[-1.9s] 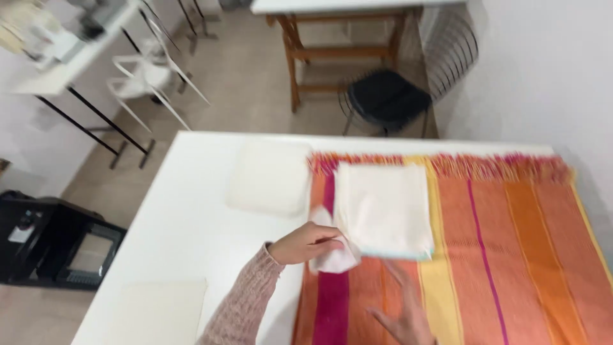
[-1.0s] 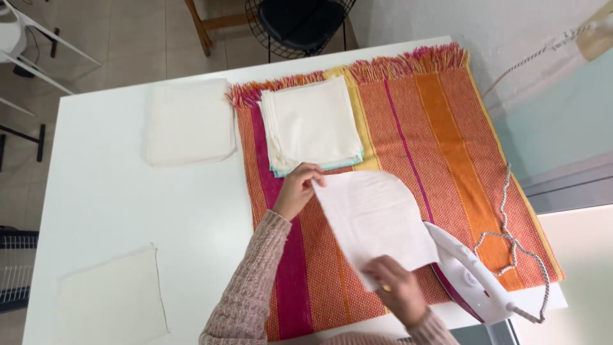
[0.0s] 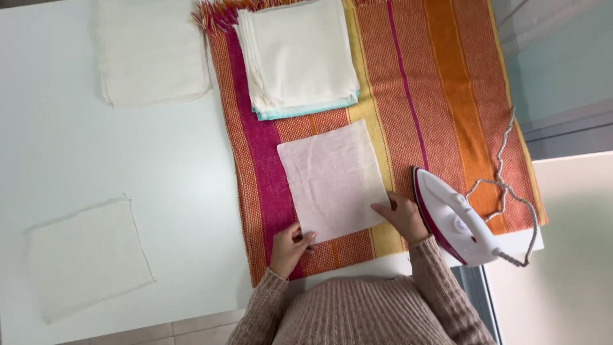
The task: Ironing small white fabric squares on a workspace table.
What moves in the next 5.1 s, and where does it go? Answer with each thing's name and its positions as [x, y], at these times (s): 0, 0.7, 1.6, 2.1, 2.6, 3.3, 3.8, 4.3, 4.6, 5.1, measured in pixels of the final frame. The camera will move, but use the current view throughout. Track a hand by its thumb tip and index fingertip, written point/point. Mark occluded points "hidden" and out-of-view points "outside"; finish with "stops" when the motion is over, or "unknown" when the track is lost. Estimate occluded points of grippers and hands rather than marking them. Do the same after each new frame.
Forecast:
white fabric square: [333, 182] [331, 195] stops
white and magenta iron: [456, 220] [456, 220] [332, 194] [328, 228] [328, 232] [350, 226] [358, 171] [349, 145] [325, 231] [335, 248]
left hand: [315, 236]/[313, 232] [301, 233]/[298, 232] [243, 197]/[226, 181] [228, 198]/[213, 181] [225, 198]/[212, 179] [229, 196]/[217, 177] [232, 195]/[219, 177] [236, 195]/[223, 177] stops
right hand: [373, 211]/[382, 204] [417, 223]/[426, 213] [320, 199]/[327, 179] [319, 234]/[323, 214] [315, 243]/[324, 228] [338, 242]/[346, 219] [347, 179]/[356, 163] [331, 148]/[342, 134] [307, 247]/[316, 228] [317, 264]/[326, 239]

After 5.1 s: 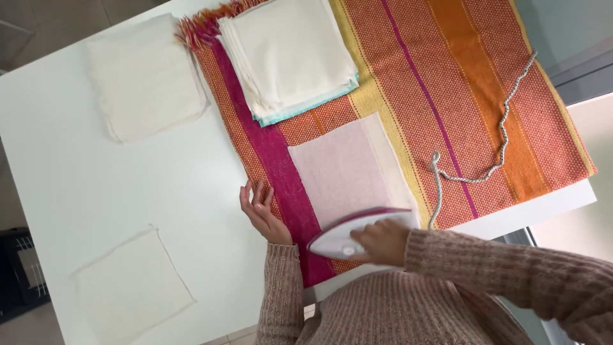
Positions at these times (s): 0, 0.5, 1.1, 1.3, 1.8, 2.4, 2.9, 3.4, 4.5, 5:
white fabric square: [352, 182] [352, 182] [352, 182] [352, 182] [356, 193] [357, 190] [357, 191] [358, 194] [354, 199] [354, 199]
white and magenta iron: [364, 237] [373, 166] [413, 156] [446, 118] [466, 112] [466, 112] [466, 112] [466, 112] [446, 113] [426, 112]
left hand: [256, 204]/[242, 187] [256, 203]/[243, 187] [292, 170]/[270, 157] [302, 168]/[280, 151] [303, 165]/[297, 161] [298, 161]/[296, 156] [295, 159]/[295, 154] [290, 166]/[298, 159] [385, 165]/[373, 135] [376, 162]/[371, 137]
right hand: [348, 256]/[353, 230] [363, 181]/[369, 159] [396, 152]/[417, 140] [431, 107]/[452, 96] [374, 135]/[374, 115] [372, 135]/[370, 123] [375, 126]/[375, 122] [383, 129]/[380, 128] [431, 112]/[444, 99] [421, 124]/[426, 107]

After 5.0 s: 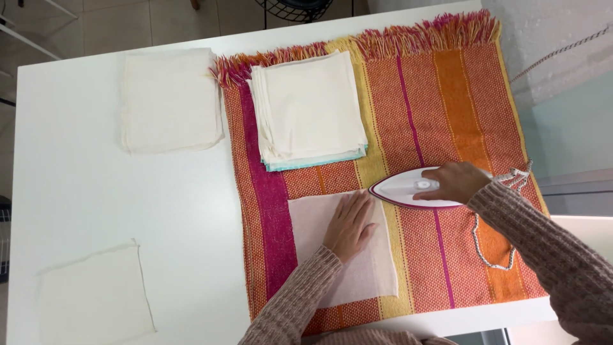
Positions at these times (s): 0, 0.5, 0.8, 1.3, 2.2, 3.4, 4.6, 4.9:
white and magenta iron: [426, 188] [409, 188] [397, 188] [380, 189] [349, 194] [399, 193] [454, 203] [454, 203]
left hand: [372, 222]/[371, 198] [334, 202]/[341, 196] [331, 204]/[337, 198] [302, 207]/[307, 202] [282, 213]/[288, 206] [308, 225]/[293, 203] [315, 301]/[302, 282] [318, 325]/[296, 298]
right hand: [420, 198]/[427, 183] [402, 198]/[411, 183] [391, 199]/[396, 183] [370, 199]/[378, 185] [335, 207]/[348, 191] [385, 198]/[398, 182] [408, 282]/[413, 268] [394, 311]/[404, 290]

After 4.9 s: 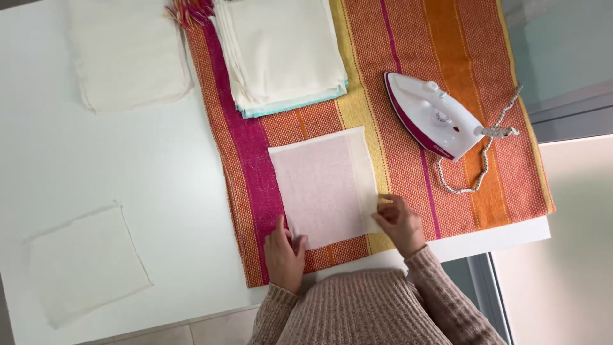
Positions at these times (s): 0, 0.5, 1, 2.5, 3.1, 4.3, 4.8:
white fabric square: [325, 188] [326, 190] [328, 190] [341, 181] stops
white and magenta iron: [434, 116] [434, 116] [434, 116] [434, 116] [434, 116] [449, 214] [437, 215]
left hand: [305, 237]/[281, 215] [297, 242]/[288, 223] [302, 250]/[306, 243] [389, 268]/[386, 237] [398, 255]/[398, 231] [385, 246]/[393, 233] [334, 232]/[334, 228]
right hand: [375, 215]/[384, 195] [382, 225]/[391, 217] [386, 232]/[385, 227] [409, 211]/[418, 204] [580, 121]/[566, 125] [442, 232]/[450, 215] [431, 234]/[439, 217]

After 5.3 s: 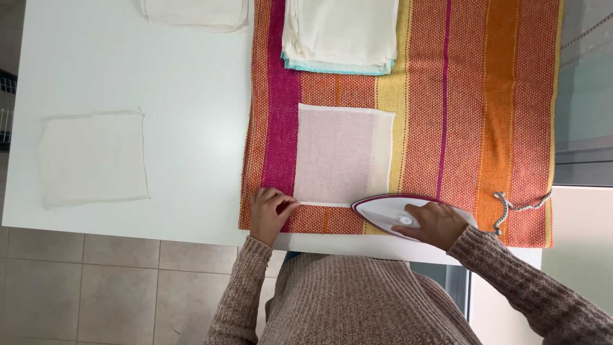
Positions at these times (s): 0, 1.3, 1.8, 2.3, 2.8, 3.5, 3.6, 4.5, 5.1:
white fabric square: [344, 156] [344, 156] [344, 156] [344, 156] [344, 156] [344, 156] [344, 156] [322, 159] [309, 35]
white and magenta iron: [410, 218] [340, 207] [396, 216] [431, 219] [423, 219] [350, 205] [365, 205] [472, 209] [472, 209]
left hand: [297, 202]/[293, 203] [271, 197]/[274, 193] [297, 216]/[299, 207] [301, 216]/[305, 208] [298, 215]/[303, 207] [259, 197]/[263, 183] [263, 176]/[268, 160] [357, 114]/[360, 108] outside
right hand: [397, 228]/[411, 216] [325, 219]/[341, 204] [384, 223]/[399, 213] [422, 224]/[438, 223] [412, 230]/[426, 215] [333, 212]/[349, 198] [353, 211]/[370, 199] [352, 169]/[376, 141] outside

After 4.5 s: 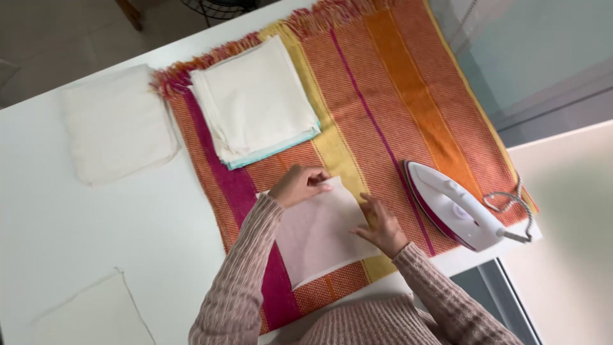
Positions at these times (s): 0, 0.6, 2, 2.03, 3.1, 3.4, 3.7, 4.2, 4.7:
white fabric square: [318, 233] [263, 139] [274, 102] stops
white fabric square: [120, 125] [120, 125] [111, 109] [111, 107] [295, 246] [305, 202] [319, 217] [337, 233] [338, 243]
left hand: [327, 186]/[328, 179] [179, 123]/[180, 116] [143, 137]/[143, 131] [140, 137]/[141, 130] [247, 231]/[249, 216] [232, 233]/[242, 220] [283, 275]/[293, 271] [308, 288]/[314, 286] [315, 302]/[321, 298]
right hand: [348, 232]/[358, 197] [298, 99]/[294, 87] [305, 192]/[301, 185] [306, 192]/[301, 184] [306, 196]/[303, 187] [358, 185]/[349, 183] [383, 238]/[378, 235] [392, 266]/[384, 265] [402, 279]/[396, 279]

